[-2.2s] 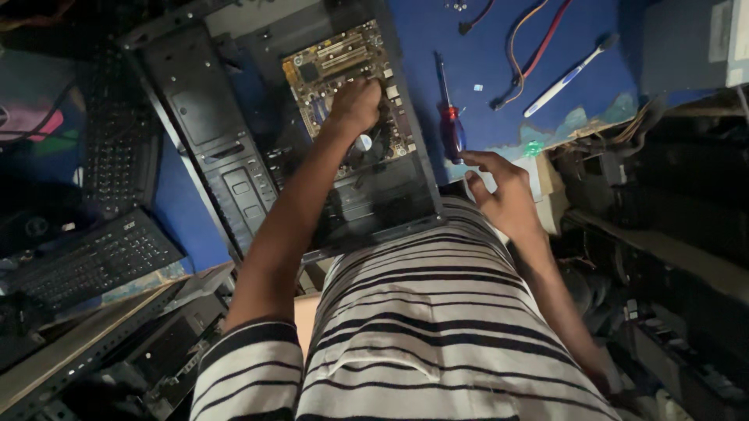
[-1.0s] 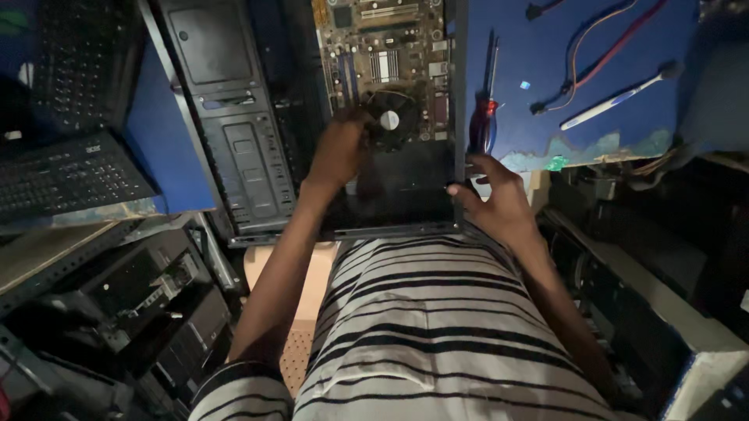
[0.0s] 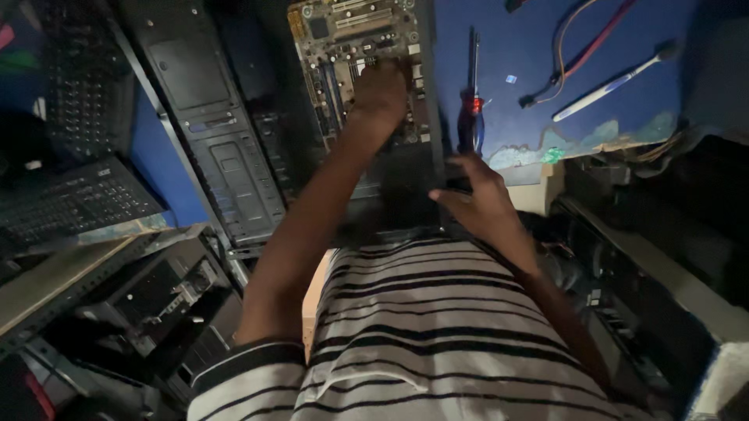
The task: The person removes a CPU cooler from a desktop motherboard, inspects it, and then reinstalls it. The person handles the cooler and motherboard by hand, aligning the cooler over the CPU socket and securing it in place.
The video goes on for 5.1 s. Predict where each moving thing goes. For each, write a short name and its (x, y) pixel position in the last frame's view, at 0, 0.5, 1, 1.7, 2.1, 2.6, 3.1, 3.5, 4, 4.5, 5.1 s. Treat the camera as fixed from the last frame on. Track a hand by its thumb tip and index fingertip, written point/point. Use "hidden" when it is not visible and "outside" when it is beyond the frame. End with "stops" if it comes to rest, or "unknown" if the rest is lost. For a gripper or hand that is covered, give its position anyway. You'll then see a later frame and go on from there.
black CPU cooler fan: hidden hidden hidden (387, 124) (384, 119) (385, 118) (381, 120) (365, 115) stops
left hand: (393, 90)/(390, 83) (406, 68)/(398, 64) (404, 72)/(401, 75) (372, 156)/(392, 101) (375, 149)/(391, 90) (374, 142)/(395, 90) (365, 142)/(385, 90) (334, 138)/(331, 127) (358, 143)/(344, 137) (352, 140)/(344, 128) (350, 146)/(344, 132)
right hand: (434, 194)/(449, 161) (432, 188)/(448, 153) (432, 185)/(449, 150) (438, 185)/(452, 153) (435, 179)/(451, 145) (436, 179)/(451, 146) (437, 172)/(455, 142) (387, 149)/(363, 127) (393, 164)/(370, 127) (391, 162)/(370, 134) (391, 166)/(368, 138)

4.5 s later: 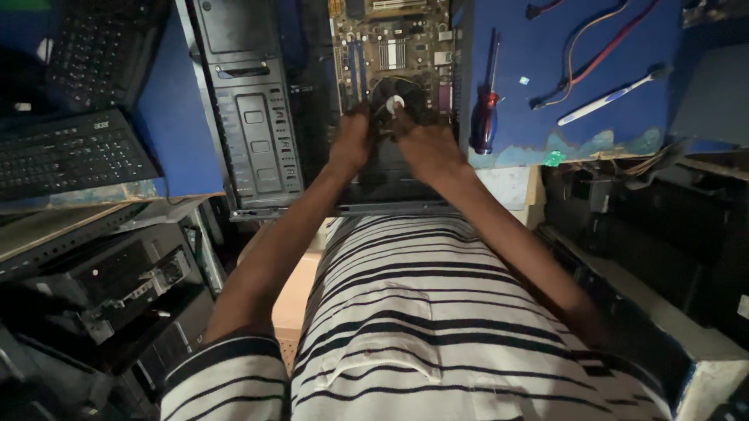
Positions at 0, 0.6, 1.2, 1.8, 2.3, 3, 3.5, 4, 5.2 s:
black CPU cooler fan: (396, 104) (396, 107) (406, 109) (421, 103) (408, 100) (429, 94) (420, 96) (417, 96) (430, 106)
left hand: (379, 128)/(372, 114) (376, 133)/(372, 118) (396, 108)/(417, 78) (412, 132)/(428, 103) (436, 103)/(437, 104) (436, 63)/(450, 87) (436, 81)/(442, 103) (442, 128)/(437, 124) (412, 67)/(424, 54)
right hand: (420, 152)/(403, 121) (421, 156)/(401, 125) (433, 167)/(433, 137) (464, 145)/(473, 112) (460, 149)/(469, 114) (468, 149)/(478, 110) (469, 148)/(477, 106) (466, 147)/(472, 104) (465, 158)/(471, 118)

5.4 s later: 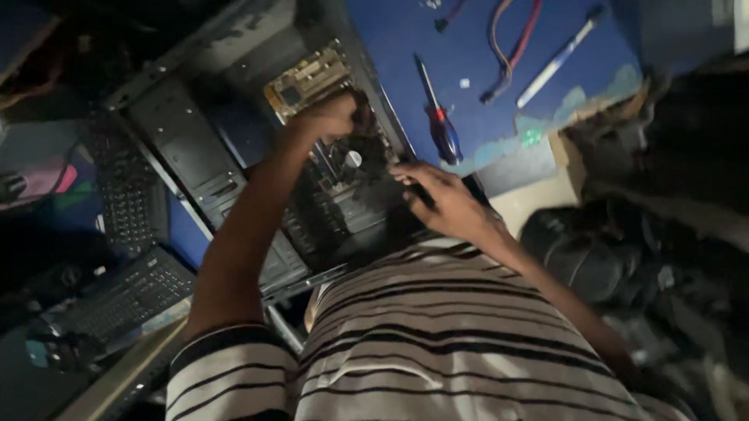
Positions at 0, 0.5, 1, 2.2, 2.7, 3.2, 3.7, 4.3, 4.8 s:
black CPU cooler fan: (352, 159) (352, 159) (352, 159) (378, 136) (368, 136) (354, 143) (355, 118) (335, 119) (331, 118)
left hand: (347, 122)/(352, 110) (375, 114)/(376, 106) (370, 114)/(379, 111) (375, 161)/(382, 112) (371, 152)/(358, 101) (284, 209)/(270, 198) (271, 219)/(255, 210) (262, 227)/(247, 217) (267, 221)/(251, 213)
right hand: (407, 194)/(394, 165) (468, 201)/(469, 171) (503, 218)/(513, 191) (500, 197)/(507, 166) (478, 185)/(479, 154) (375, 192)/(365, 186) (360, 161)/(352, 163) (338, 143)/(331, 142) (332, 154)/(328, 148)

